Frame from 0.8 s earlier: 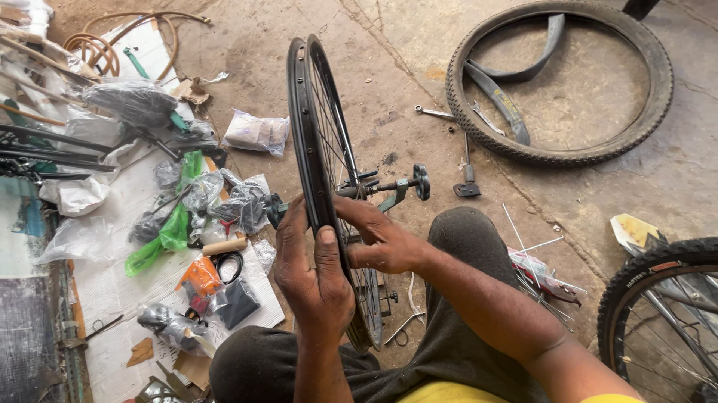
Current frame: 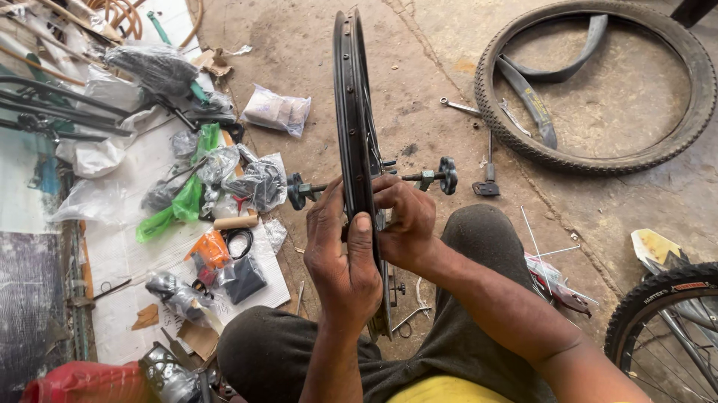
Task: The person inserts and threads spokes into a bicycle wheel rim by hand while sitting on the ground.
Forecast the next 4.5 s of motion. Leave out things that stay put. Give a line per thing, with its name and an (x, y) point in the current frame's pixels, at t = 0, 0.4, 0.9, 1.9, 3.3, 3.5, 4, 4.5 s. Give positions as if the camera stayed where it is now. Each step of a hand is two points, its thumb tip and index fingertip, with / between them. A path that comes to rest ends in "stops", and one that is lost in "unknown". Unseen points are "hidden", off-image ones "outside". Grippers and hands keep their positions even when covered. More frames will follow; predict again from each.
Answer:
black spoked bicycle wheel without tire: (361, 174) (352, 177) (360, 175) (359, 181) (379, 185) (377, 188) (375, 187) (361, 185)
left hand: (360, 216)/(348, 184) (327, 216)/(336, 182) (359, 212)/(354, 188) (356, 216)/(347, 195) (350, 223)/(336, 191) (346, 223)/(332, 191) (351, 224)/(342, 195) (354, 220)/(362, 203)
right hand: (348, 212)/(370, 202) (373, 207)/(349, 197) (367, 206)/(353, 194) (356, 210)/(345, 225) (353, 244)/(337, 204) (352, 249)/(334, 204) (360, 232)/(358, 215) (391, 217)/(393, 213)

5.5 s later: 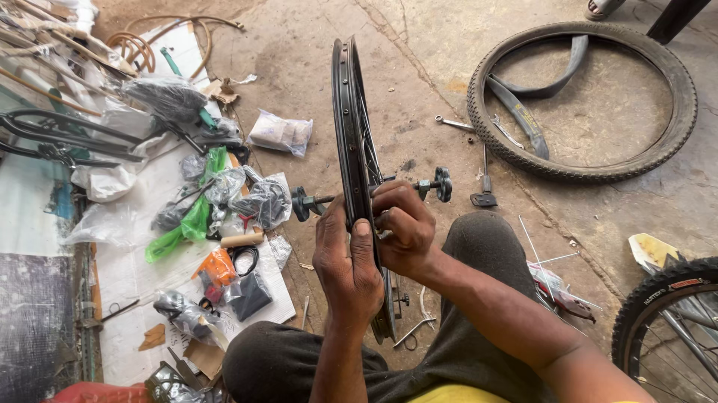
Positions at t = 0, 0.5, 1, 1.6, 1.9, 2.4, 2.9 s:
small silver spoke wrench: (385, 233) (381, 213) (381, 219) (380, 227) (381, 215) hidden hidden
left hand: (359, 221)/(354, 196) (355, 220)/(354, 202) (355, 219)/(342, 187) (353, 223)/(341, 194) (354, 224)/(346, 195) (351, 225)/(345, 196) (358, 224)/(351, 192)
right hand: (356, 222)/(380, 227) (381, 222)/(379, 213) (368, 212)/(342, 207) (348, 218)/(370, 222) (358, 228)/(363, 222) (372, 249)/(338, 215) (362, 240)/(354, 216)

